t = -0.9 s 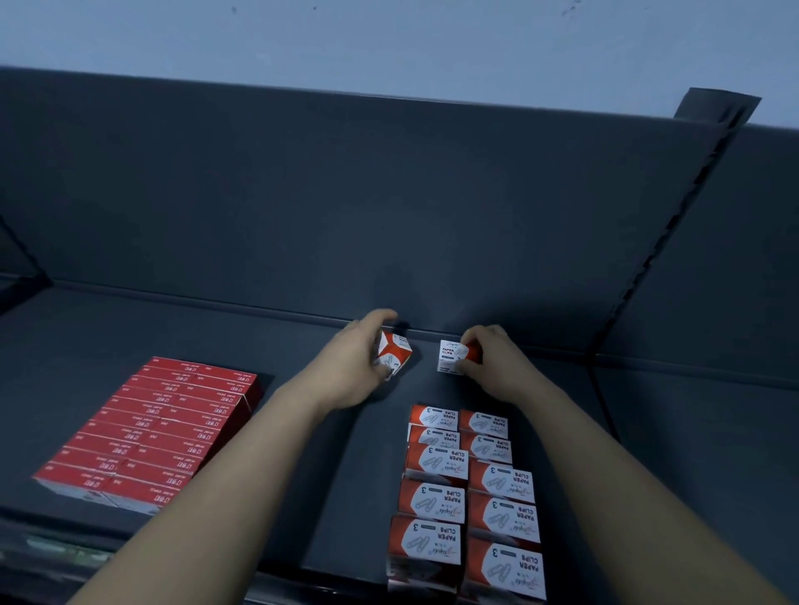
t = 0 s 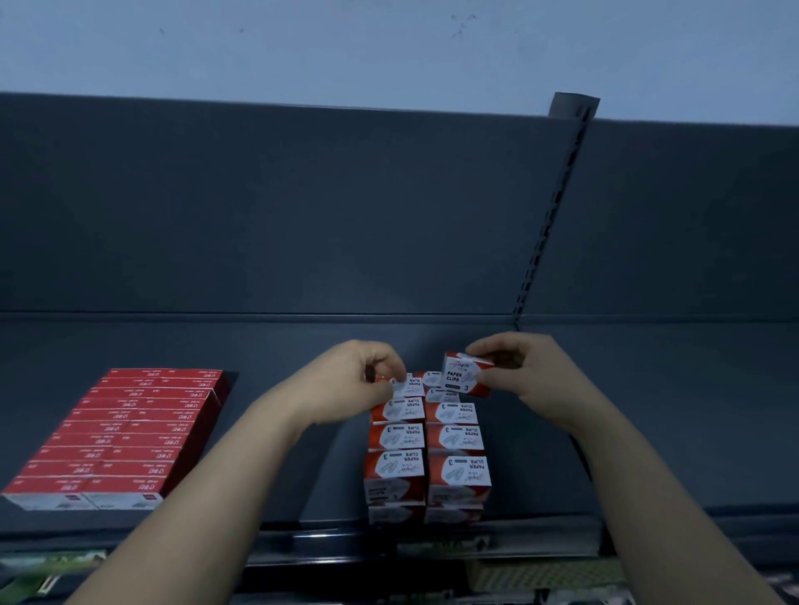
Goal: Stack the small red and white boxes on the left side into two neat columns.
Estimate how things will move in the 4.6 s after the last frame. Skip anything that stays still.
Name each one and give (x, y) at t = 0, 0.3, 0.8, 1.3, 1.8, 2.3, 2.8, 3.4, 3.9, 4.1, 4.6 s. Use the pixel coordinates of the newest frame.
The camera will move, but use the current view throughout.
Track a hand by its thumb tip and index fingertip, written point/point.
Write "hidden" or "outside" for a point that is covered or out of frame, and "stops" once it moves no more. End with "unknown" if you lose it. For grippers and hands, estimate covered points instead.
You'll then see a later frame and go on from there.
small red and white paper clip box: (466, 373) (447, 386) (445, 397) stops
left hand: (397, 388)/(406, 384) (392, 387)/(402, 386) (388, 360)/(396, 358) (381, 373)/(387, 378) (405, 378)/(409, 356) (407, 393)/(419, 374) (404, 415)/(392, 385) (386, 493)/(381, 431) (375, 490)/(390, 454) (381, 490)/(391, 454) (383, 467)/(349, 413)
right hand: (474, 376)/(470, 355) (455, 389)/(449, 379) (461, 366)/(449, 355) (448, 371)/(438, 372) (459, 387)/(447, 356) (445, 409)/(434, 375) (458, 425)/(459, 386) (453, 482)/(481, 418) (454, 494)/(460, 460) (452, 496)/(463, 435) (437, 524)/(470, 429)

